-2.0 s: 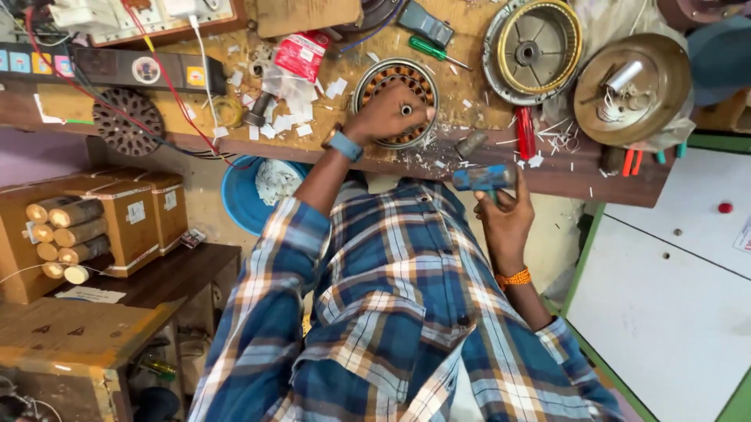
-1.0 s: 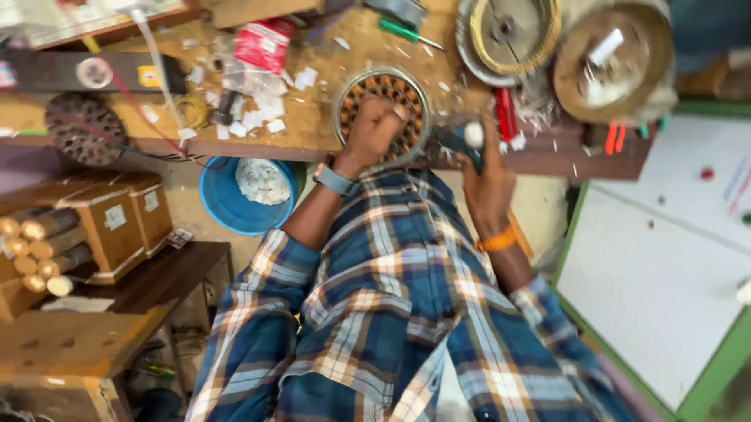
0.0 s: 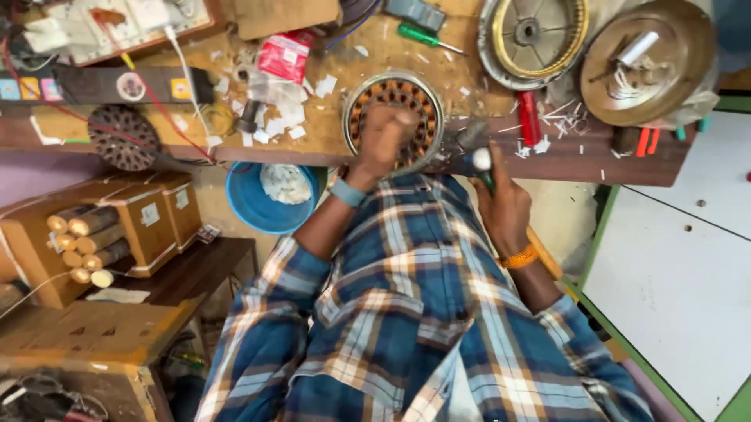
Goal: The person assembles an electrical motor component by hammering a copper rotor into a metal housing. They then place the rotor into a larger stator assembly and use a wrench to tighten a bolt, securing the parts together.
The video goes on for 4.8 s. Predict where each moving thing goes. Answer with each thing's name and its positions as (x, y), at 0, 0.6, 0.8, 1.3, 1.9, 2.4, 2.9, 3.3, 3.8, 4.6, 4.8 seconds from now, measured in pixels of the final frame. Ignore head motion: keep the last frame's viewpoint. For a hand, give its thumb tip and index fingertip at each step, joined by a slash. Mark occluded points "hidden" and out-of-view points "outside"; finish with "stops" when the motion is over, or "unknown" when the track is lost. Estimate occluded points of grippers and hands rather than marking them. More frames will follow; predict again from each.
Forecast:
blue-headed hammer with wooden handle: (476, 165) (519, 189) (537, 198) (530, 157) (558, 145) (512, 146) (509, 158) (488, 163) (491, 174) (515, 165) (515, 181)
copper-wound rotor with shaft: (393, 121) (406, 96) (407, 96) (411, 105) (399, 96) (395, 114) (386, 123) (392, 132) (386, 131) (393, 87) (395, 92)
round spoked metal end cover: (393, 124) (406, 98) (407, 97) (411, 107) (399, 99) (395, 116) (386, 125) (392, 135) (386, 133) (393, 89) (394, 94)
left hand: (396, 115)/(404, 120) (423, 70)/(422, 102) (416, 99)/(425, 93) (419, 84)/(411, 115) (413, 92)/(395, 121) (422, 121)/(414, 137) (405, 149)/(412, 144) (376, 115)/(387, 135) (405, 137)/(406, 142) (386, 52)/(384, 38) (411, 76)/(414, 73)
right hand: (471, 173)/(495, 133) (525, 194)/(541, 186) (548, 197)/(547, 196) (518, 178)/(583, 133) (543, 170)/(609, 144) (508, 166)/(562, 120) (502, 173)/(549, 134) (486, 173)/(520, 127) (486, 183)/(515, 139) (509, 178)/(555, 144) (509, 193)/(551, 168)

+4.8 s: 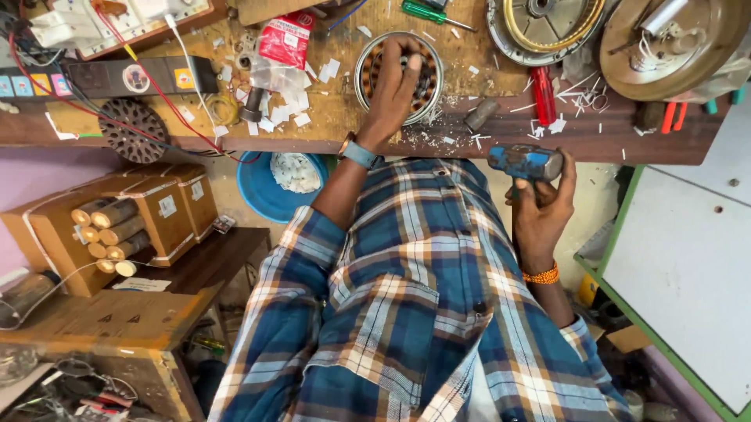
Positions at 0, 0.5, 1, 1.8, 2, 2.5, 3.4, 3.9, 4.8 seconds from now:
blue-headed hammer with wooden handle: (524, 165) (549, 162) (530, 150) (506, 165) (518, 170) (609, 218) (493, 169) (511, 167) (551, 145)
copper-wound rotor with shaft: (398, 77) (397, 96) (403, 109) (406, 78) (410, 79) (410, 89) (399, 123) (409, 80) (412, 104)
round spoked metal end cover: (398, 80) (397, 97) (403, 111) (407, 81) (410, 81) (410, 91) (401, 125) (409, 82) (411, 107)
left hand: (414, 60)/(418, 57) (400, 68)/(401, 103) (417, 104)/(406, 127) (417, 66)/(419, 54) (435, 73)/(428, 74) (413, 64)/(410, 96) (400, 108)/(393, 133) (444, 69)/(441, 59) (418, 93)/(413, 118)
right hand: (519, 178)/(563, 150) (536, 179)/(613, 147) (515, 163)/(567, 119) (500, 179)/(532, 138) (510, 187)/(550, 150) (540, 195)/(604, 174) (488, 183)/(507, 138) (505, 183)/(540, 145) (535, 161)/(602, 119)

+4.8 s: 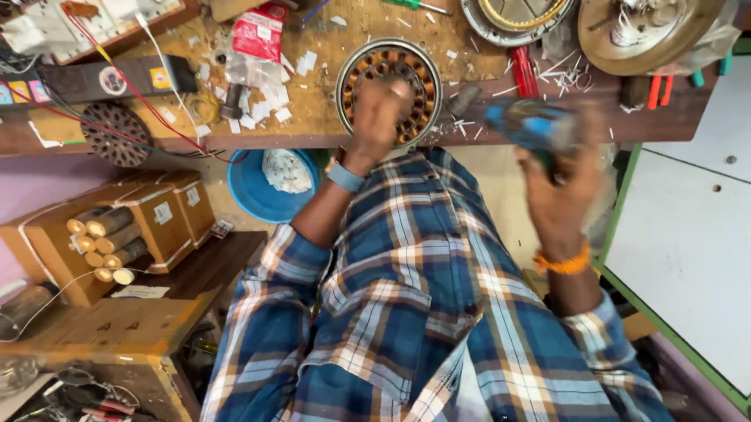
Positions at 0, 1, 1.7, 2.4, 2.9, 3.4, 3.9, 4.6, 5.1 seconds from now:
blue-headed hammer with wooden handle: (534, 130) (482, 141) (514, 161) (545, 146) (568, 187) (557, 221) (479, 151) (508, 133) (504, 137)
copper-wound rotor with shaft: (388, 93) (381, 110) (373, 68) (378, 93) (367, 99) (369, 111) (361, 88) (382, 80) (389, 95)
round spoked metal end cover: (388, 95) (381, 112) (373, 70) (378, 96) (367, 102) (369, 114) (361, 93) (382, 81) (390, 97)
left hand: (394, 80)/(392, 107) (364, 76)/(386, 107) (404, 55)/(397, 65) (389, 74)/(371, 109) (385, 80)/(370, 118) (383, 84)/(371, 126) (380, 50)/(359, 38) (388, 47)/(376, 83) (399, 97)/(390, 102)
right hand: (519, 147)/(583, 100) (475, 156)/(511, 107) (502, 180)/(554, 142) (507, 158)/(560, 105) (507, 179)/(532, 150) (484, 179)/(493, 144) (478, 168)/(504, 117) (496, 155)/(550, 108) (491, 142)/(527, 85)

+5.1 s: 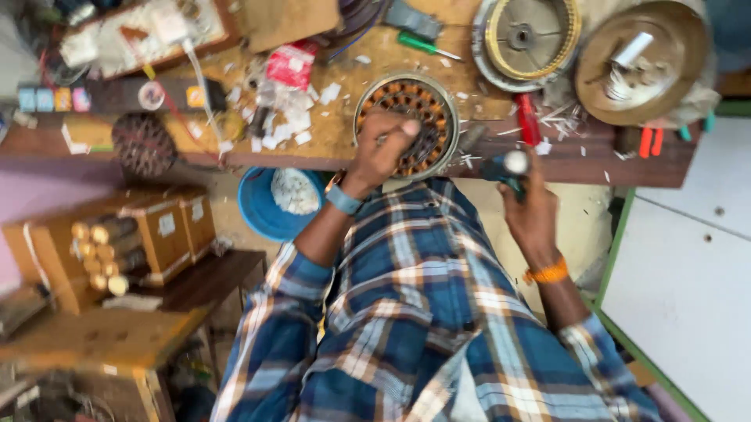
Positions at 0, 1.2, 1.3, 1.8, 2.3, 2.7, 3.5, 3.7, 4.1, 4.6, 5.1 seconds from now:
blue-headed hammer with wooden handle: (508, 171) (564, 158) (568, 168) (606, 217) (506, 152) (482, 173) (533, 117) (571, 131) (524, 57) (578, 73) (485, 136)
copper-wound rotor with shaft: (405, 125) (387, 102) (388, 103) (394, 108) (387, 111) (391, 121) (403, 117) (409, 116) (407, 114) (397, 84) (383, 76)
round spoked metal end cover: (405, 128) (388, 106) (388, 105) (392, 112) (386, 115) (391, 126) (401, 120) (407, 121) (408, 116) (400, 94) (384, 86)
left hand: (414, 128)/(404, 132) (403, 66)/(395, 65) (412, 91)/(410, 79) (413, 93)/(395, 121) (403, 87)/(386, 121) (413, 131)/(395, 141) (420, 164)/(413, 161) (430, 168)/(427, 165) (438, 167)/(426, 160) (399, 80)/(403, 112) (346, 49)/(370, 83)
right hand: (496, 175)/(531, 126) (548, 183)/(620, 150) (548, 185)/(620, 161) (557, 216)/(642, 196) (499, 177)/(546, 138) (477, 180)/(508, 137) (528, 145)/(587, 107) (522, 118)/(545, 75) (515, 84)/(579, 33) (569, 97)/(663, 58) (484, 147)/(509, 99)

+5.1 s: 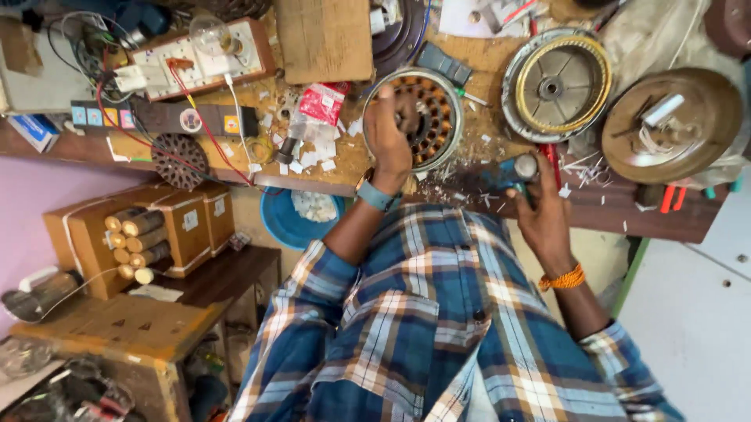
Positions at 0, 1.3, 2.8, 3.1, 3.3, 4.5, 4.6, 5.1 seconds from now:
blue-headed hammer with wooden handle: (509, 176) (506, 192) (482, 158) (438, 161) stops
copper-wound rotor with shaft: (413, 120) (438, 169) (282, 202) (329, 189) (324, 201) (406, 106) (410, 99) (398, 109)
round spoked metal end cover: (413, 121) (437, 168) (309, 158) (309, 158) (309, 158) (480, 156) (480, 152) (410, 113)
left hand: (379, 94)/(400, 123) (436, 180)/(425, 188) (223, 218)/(244, 234) (251, 194)/(273, 218) (239, 197)/(268, 223) (441, 104)/(421, 123) (441, 94)/(432, 108) (379, 136)/(369, 82)
right hand: (507, 187)/(537, 143) (509, 214)/(523, 180) (481, 166)/(485, 136) (425, 171)/(415, 148) (427, 180)/(417, 156) (465, 200)/(467, 196) (466, 195)/(468, 190) (419, 161)/(413, 128)

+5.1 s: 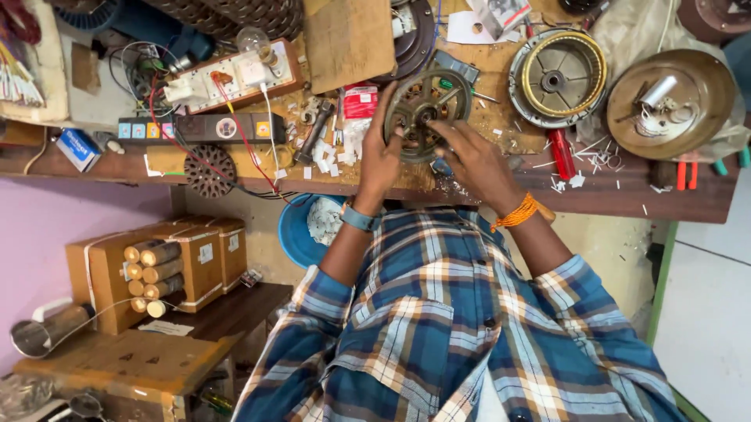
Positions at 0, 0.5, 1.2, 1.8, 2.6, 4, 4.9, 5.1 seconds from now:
round spoked metal end cover: (427, 115) (419, 102) (475, 145) (468, 189) (425, 192) (385, 162) (383, 155) (379, 154)
left hand: (400, 136)/(390, 88) (403, 135)/(377, 103) (432, 221)/(454, 169) (458, 174)/(457, 108) (429, 231)/(427, 137) (367, 176)/(386, 158) (373, 182)/(377, 123) (366, 172)/(369, 123)
right hand: (439, 154)/(432, 122) (433, 172)/(441, 113) (504, 178)/(480, 168) (491, 204)/(468, 176) (447, 213)/(423, 197) (558, 91)/(557, 80) (435, 168)/(412, 163) (410, 163)/(381, 148)

